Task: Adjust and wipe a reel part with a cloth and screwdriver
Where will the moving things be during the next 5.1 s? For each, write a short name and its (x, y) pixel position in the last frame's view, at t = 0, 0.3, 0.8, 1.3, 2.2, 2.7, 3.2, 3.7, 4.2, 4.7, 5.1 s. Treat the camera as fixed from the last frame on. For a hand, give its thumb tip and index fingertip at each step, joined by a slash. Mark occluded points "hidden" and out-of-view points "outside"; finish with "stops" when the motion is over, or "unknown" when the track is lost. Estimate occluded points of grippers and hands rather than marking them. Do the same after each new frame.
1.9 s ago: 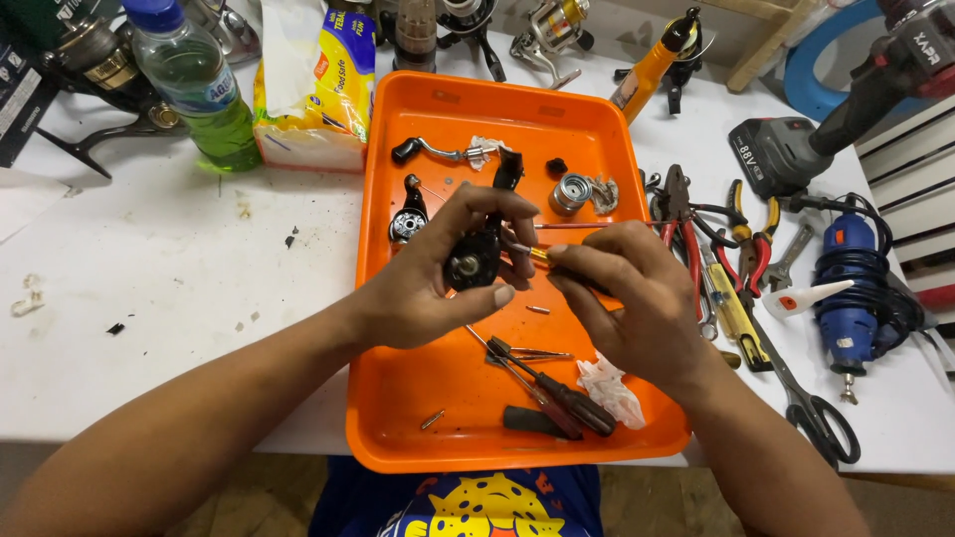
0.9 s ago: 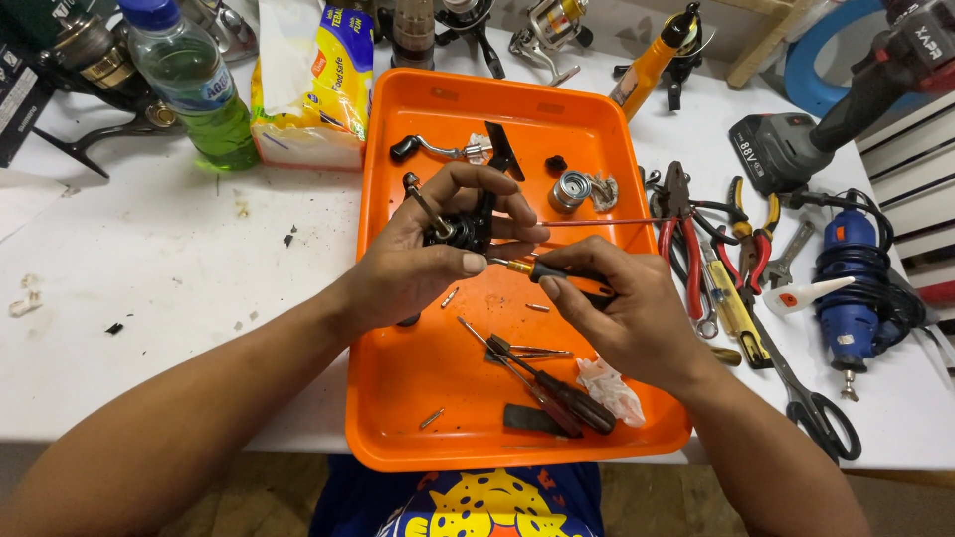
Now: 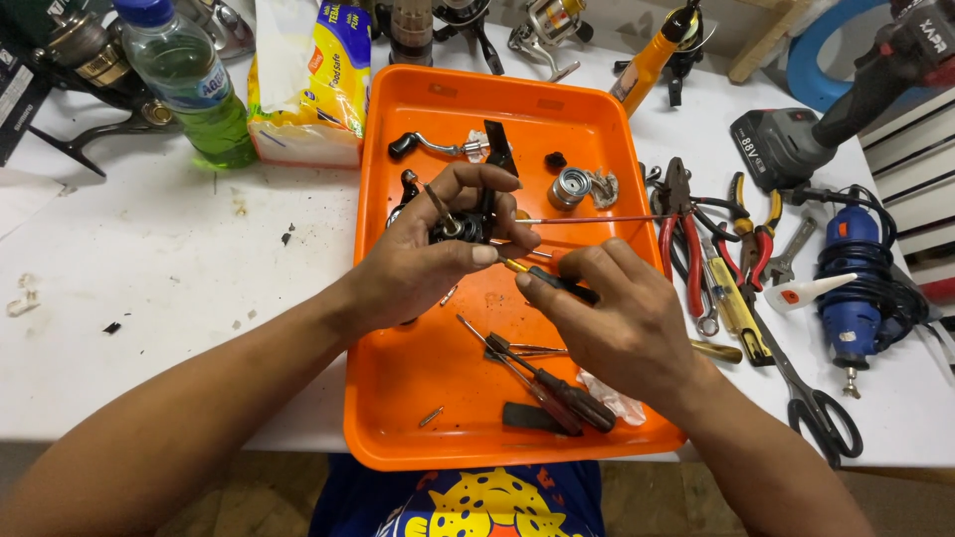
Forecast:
black fishing reel body: (469, 227) (465, 221) (484, 239) (485, 238) (471, 243) (478, 260) (479, 267) (472, 258) (478, 266) stops
black and orange screwdriver with gold collar: (560, 283) (572, 267) (565, 274) (562, 278) (579, 270) (574, 264) (571, 265) (574, 262) (571, 264) (568, 268) (566, 272)
left hand: (490, 251)/(513, 187) (492, 213)/(499, 203) (485, 251)/(512, 228) (489, 254)/(511, 231) (495, 272)/(506, 226) (507, 298)/(518, 234) (501, 300)/(520, 246) (507, 293)/(517, 229) (507, 281)/(531, 220) (507, 280)/(532, 213) (505, 283)/(538, 222)
right hand: (545, 277)/(526, 278) (563, 278)/(558, 257) (556, 286)/(550, 261) (550, 293)/(549, 262) (570, 288)/(565, 254) (569, 275)/(561, 251) (565, 270)/(555, 254) (562, 268)/(559, 254) (568, 267)/(558, 247) (560, 274)/(554, 257) (557, 276)/(555, 261)

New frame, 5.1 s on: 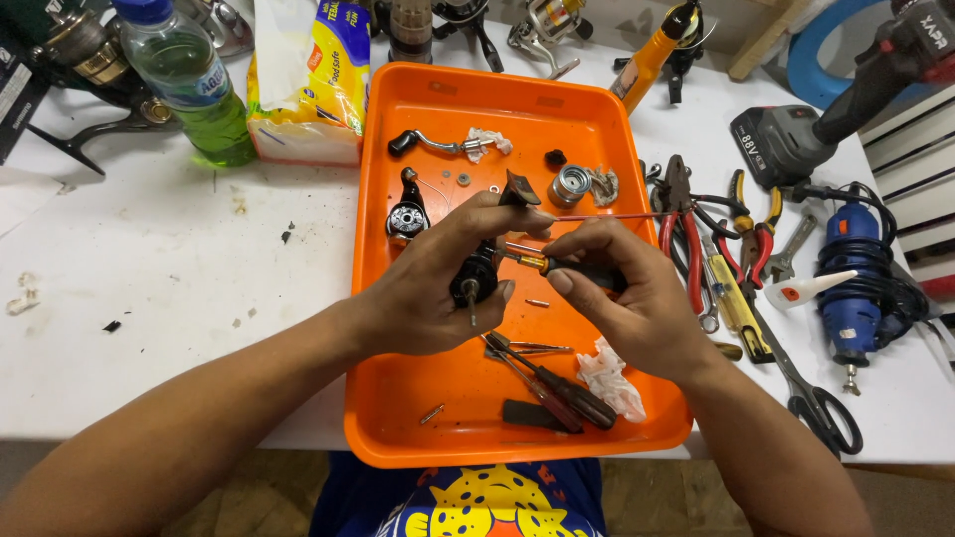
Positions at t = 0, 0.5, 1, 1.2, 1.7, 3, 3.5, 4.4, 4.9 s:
black fishing reel body: (477, 268) (475, 255) (460, 224) (462, 228) stops
black and orange screwdriver with gold collar: (566, 270) (576, 266) (562, 265) (557, 267) (551, 274) stops
left hand: (504, 282)/(537, 220) (513, 276)/(534, 201) (479, 222)/(499, 153) (487, 223)/(499, 160) (493, 238)/(510, 178) (492, 244)/(514, 186) stops
right hand: (556, 275)/(554, 260) (559, 267)/(573, 252) (557, 287)/(571, 249) (551, 282)/(556, 256) (543, 287)/(541, 264) (543, 285)/(549, 265) stops

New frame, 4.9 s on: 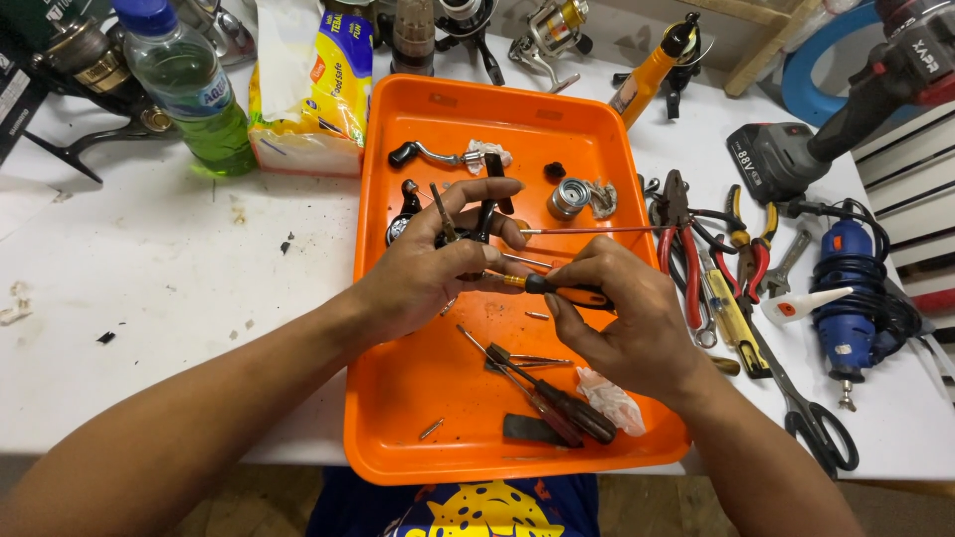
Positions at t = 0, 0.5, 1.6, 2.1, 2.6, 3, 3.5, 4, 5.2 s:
black fishing reel body: (467, 242) (468, 243) (466, 242) (470, 257) (473, 260) (473, 264) (476, 266) (475, 267) (464, 234)
black and orange screwdriver with gold collar: (549, 288) (549, 287) (554, 279) (572, 267) (568, 265) (568, 264) (569, 261) (570, 263) (582, 267)
left hand: (497, 254)/(519, 192) (499, 254)/(522, 195) (494, 255)/(519, 188) (511, 273)/(531, 194) (518, 283)/(527, 196) (522, 287)/(528, 201) (524, 291)/(528, 203) (518, 289)/(533, 207) (490, 229)/(506, 186)
right hand: (548, 299)/(555, 279) (548, 297)/(555, 281) (559, 292)/(562, 272) (583, 278)/(579, 254) (581, 272)/(572, 252) (588, 266)/(573, 253) (589, 264)/(574, 249) (591, 264)/(575, 252) (604, 269)/(593, 249)

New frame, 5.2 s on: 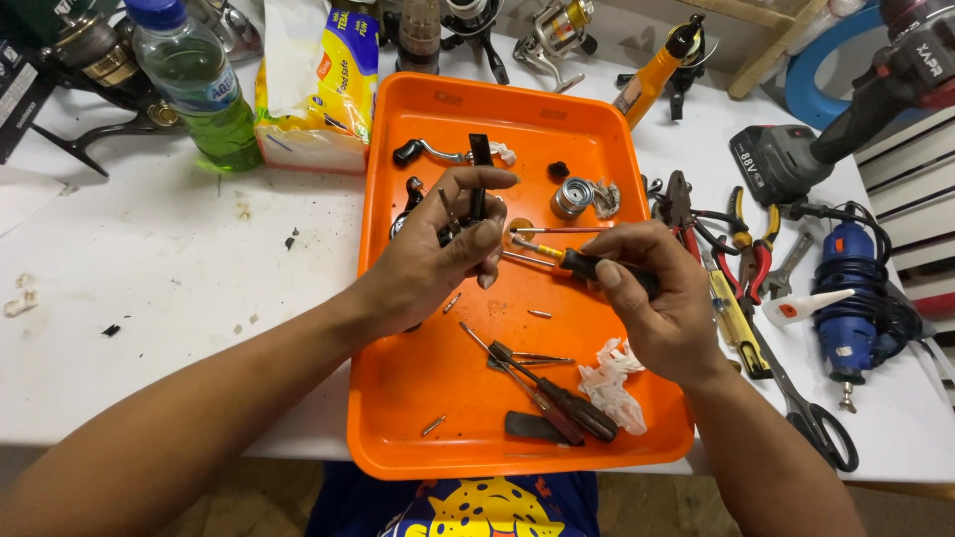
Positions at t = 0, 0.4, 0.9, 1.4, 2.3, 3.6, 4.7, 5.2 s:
black fishing reel body: (467, 231) (485, 252) (486, 254) (487, 255) (473, 249) (480, 277) (482, 267) (483, 275)
black and orange screwdriver with gold collar: (585, 265) (564, 285) (562, 283) (565, 279) (591, 272) (572, 275) (563, 281) (559, 281)
left hand: (493, 227)/(509, 184) (457, 238)/(525, 208) (456, 237)/(527, 209) (472, 240)/(525, 206) (515, 275)/(519, 201) (515, 295)/(535, 223) (493, 211)/(518, 250) (494, 210)/(512, 267)
right hand: (607, 267)/(595, 247) (582, 279)/(562, 272) (581, 273)/(562, 267) (565, 296)/(579, 263) (601, 281)/(600, 258) (569, 289)/(573, 260) (567, 290)/(550, 269) (550, 290)/(542, 264)

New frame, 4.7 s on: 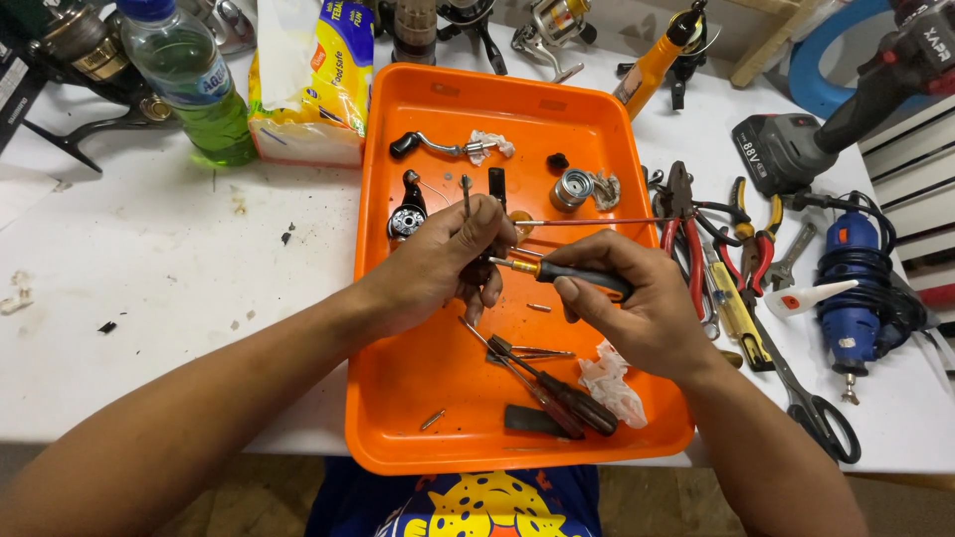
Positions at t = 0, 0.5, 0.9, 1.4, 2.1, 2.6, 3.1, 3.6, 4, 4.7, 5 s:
black fishing reel body: (480, 261) (482, 269) (482, 270) (471, 253) (476, 257) (476, 257) (476, 257) (476, 256) (477, 257) (473, 242) (483, 271)
black and orange screwdriver with gold collar: (563, 274) (558, 275) (557, 279) (554, 286) (551, 289) (551, 288) (551, 288) (547, 285) (549, 286) (582, 275) (587, 287)
left hand: (491, 204)/(517, 243) (493, 202)/(511, 261) (495, 207)/(506, 261) (468, 168)/(501, 236) (482, 184)/(504, 243) (479, 183)/(502, 243) (484, 184)/(505, 243) (482, 186)/(502, 241) (482, 186)/(504, 241) (467, 187)/(506, 220) (503, 349)/(532, 239)
right hand: (566, 284)/(550, 263) (550, 284)/(542, 258) (552, 290)/(549, 250) (555, 289)/(543, 273) (548, 288)/(536, 277) (549, 288)/(537, 279) (547, 286)/(534, 275) (545, 296)/(529, 258) (555, 286)/(543, 243) (575, 290)/(558, 263) (579, 300)/(582, 274)

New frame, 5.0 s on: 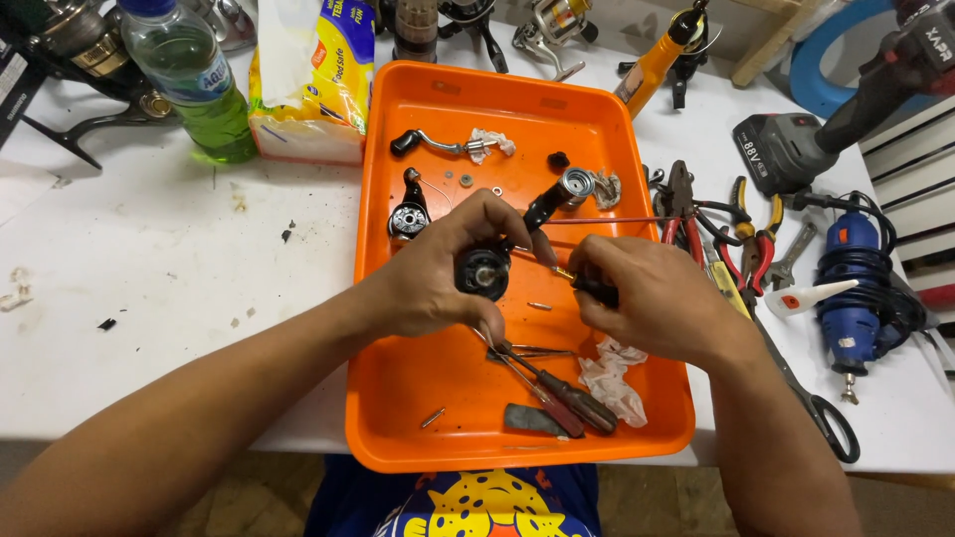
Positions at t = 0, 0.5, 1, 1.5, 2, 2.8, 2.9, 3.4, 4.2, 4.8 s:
black fishing reel body: (485, 268) (503, 309) (504, 293) (513, 298) (526, 292) (531, 293) (531, 295) (538, 298) stops
left hand: (505, 346)/(533, 237) (538, 360)/(536, 272) (540, 339)/(548, 256) (509, 275)/(552, 268) (543, 336)/(569, 260) (537, 333)/(542, 268) (538, 334)/(539, 260) (536, 336)/(539, 275) (544, 321)/(539, 282) (539, 322)/(541, 273)
right hand: (580, 298)/(583, 273) (576, 316)/(581, 290) (605, 289)/(579, 233) (571, 259)/(569, 245) (531, 326)/(535, 273) (531, 317)/(548, 277) (530, 319)/(547, 275) (529, 322)/(552, 277) (543, 328)/(565, 280) (542, 332)/(555, 285)

